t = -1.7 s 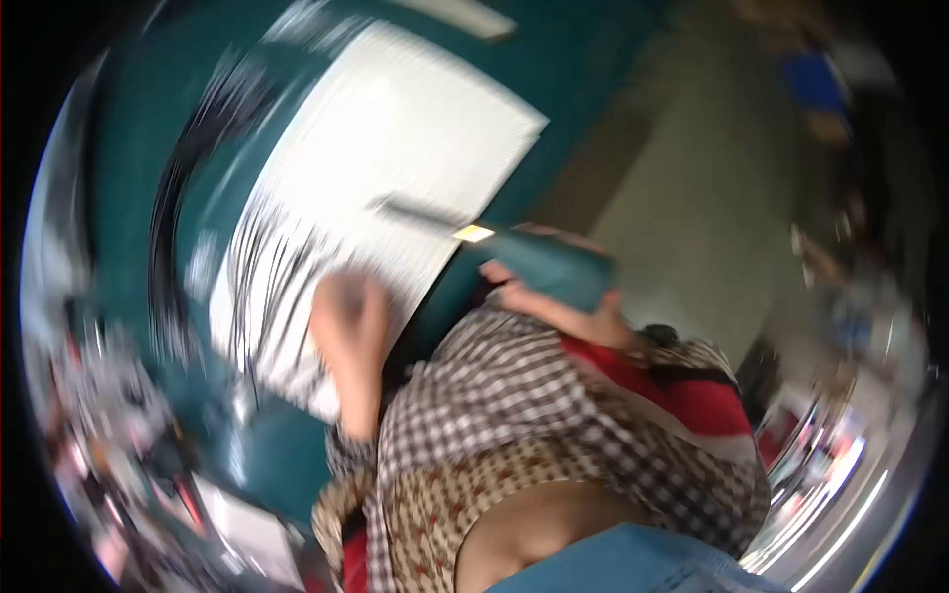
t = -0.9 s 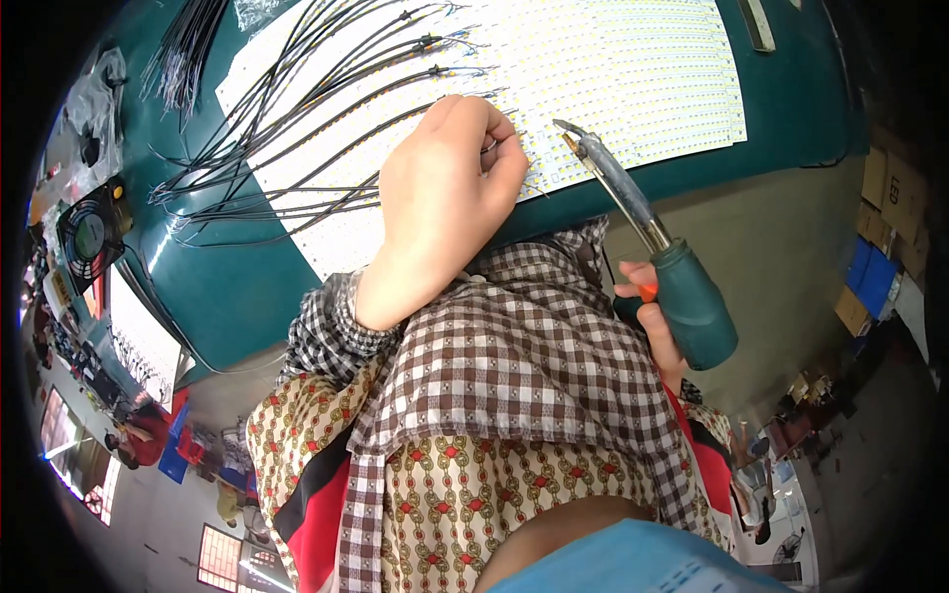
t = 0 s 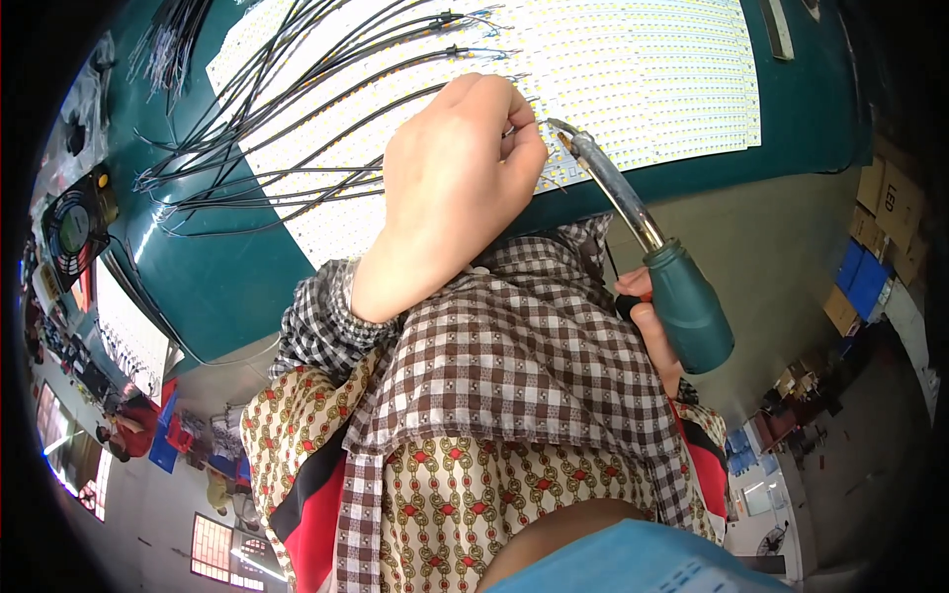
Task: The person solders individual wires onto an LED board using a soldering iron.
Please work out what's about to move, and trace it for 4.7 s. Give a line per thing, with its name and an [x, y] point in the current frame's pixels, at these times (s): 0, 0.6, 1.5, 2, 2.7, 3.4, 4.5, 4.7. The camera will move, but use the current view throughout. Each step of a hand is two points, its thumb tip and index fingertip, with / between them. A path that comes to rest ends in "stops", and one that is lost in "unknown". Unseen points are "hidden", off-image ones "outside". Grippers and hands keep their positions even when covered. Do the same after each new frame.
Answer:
green soldering gun: [666, 261] [665, 262] [689, 265] [696, 256] [703, 257] [683, 271] [664, 266] [663, 266]
left hand: [521, 127]/[512, 121] [524, 126]/[516, 121] [472, 141]/[472, 121] [488, 175]/[485, 158] [520, 154]/[511, 150] [520, 137]/[513, 139] stops
right hand: [610, 309]/[646, 246] [607, 311]/[650, 248] [649, 307]/[645, 268] [660, 300]/[648, 266] [667, 300]/[669, 242] [650, 312]/[646, 269] [607, 314]/[637, 261] [607, 315]/[646, 254]

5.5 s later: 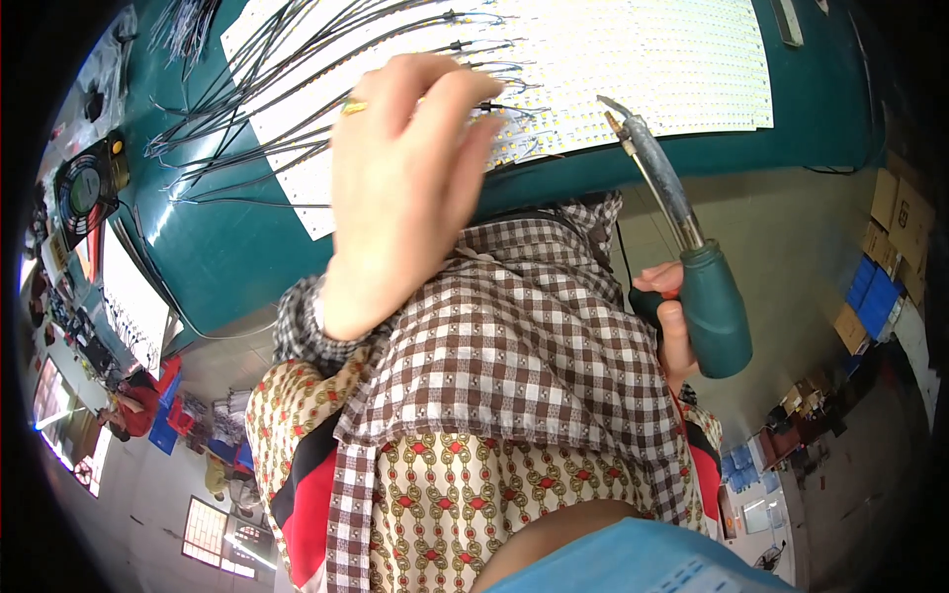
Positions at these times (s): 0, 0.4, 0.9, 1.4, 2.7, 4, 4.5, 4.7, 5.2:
green soldering gun: [701, 261] [707, 255] [706, 256] [696, 263] [671, 271] [801, 118] [811, 139] [818, 159] [809, 133]
bunch of black lead wires: [317, 71] [317, 71] [317, 71] [317, 71] [317, 71] [317, 71] [322, 75] [339, 94] [376, 112]
left hand: [488, 113]/[487, 97] [509, 152]/[518, 126] [527, 127]/[518, 121] [537, 132]/[529, 126] [541, 130]/[529, 126] [276, 208]/[247, 169] [381, 77]/[362, 12] [360, 86]/[309, 27] [330, 155]/[256, 102]
right hand: [661, 303]/[659, 274] [666, 296]/[657, 263] [668, 301]/[661, 258] [661, 304]/[659, 260] [616, 315]/[655, 256] [827, 140]/[787, 72] [834, 166]/[802, 101] [839, 184]/[808, 120] [832, 159]/[797, 94]

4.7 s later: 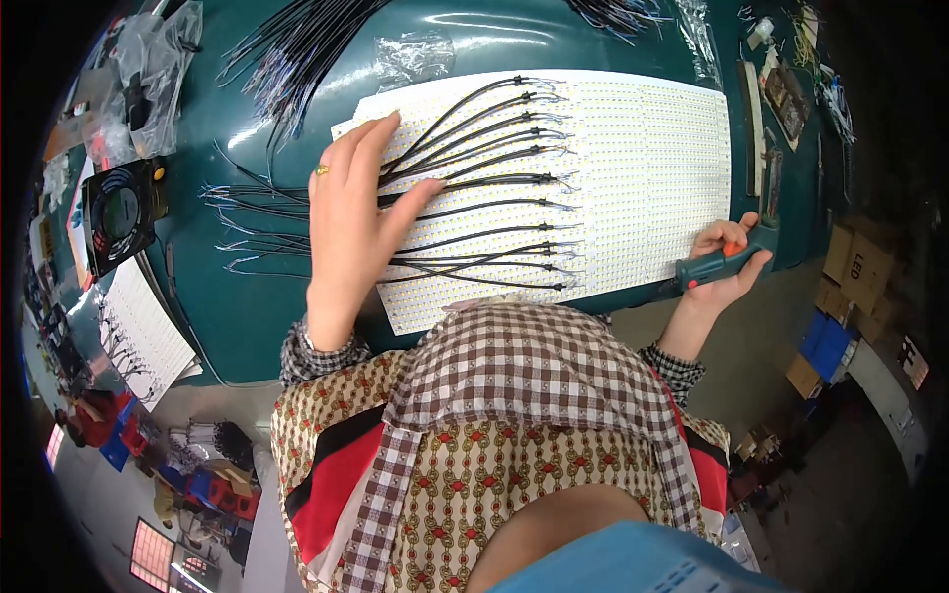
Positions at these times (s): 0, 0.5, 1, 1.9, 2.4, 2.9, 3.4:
green soldering gun: [753, 246] [748, 226] [735, 212] [719, 166] [692, 151] [687, 146] [685, 142]
white LED board: [566, 182] [566, 182] [540, 173] [437, 176] [404, 194] [414, 189] [416, 178]
bunch of black lead wires: [423, 193] [431, 203] [417, 219] [320, 233] [308, 237] stops
left hand: [427, 182]/[399, 121] [383, 228]/[323, 164] [358, 288]/[340, 191] [276, 309]/[237, 249] [272, 311]/[259, 319] [320, 295]/[321, 297] [342, 282]/[337, 286]
right hand: [768, 264]/[749, 216] [765, 245]/[743, 195] [756, 233]/[733, 181] [743, 176]/[706, 126] [725, 153]/[682, 108] [717, 144]/[673, 103] [714, 138]/[673, 101]

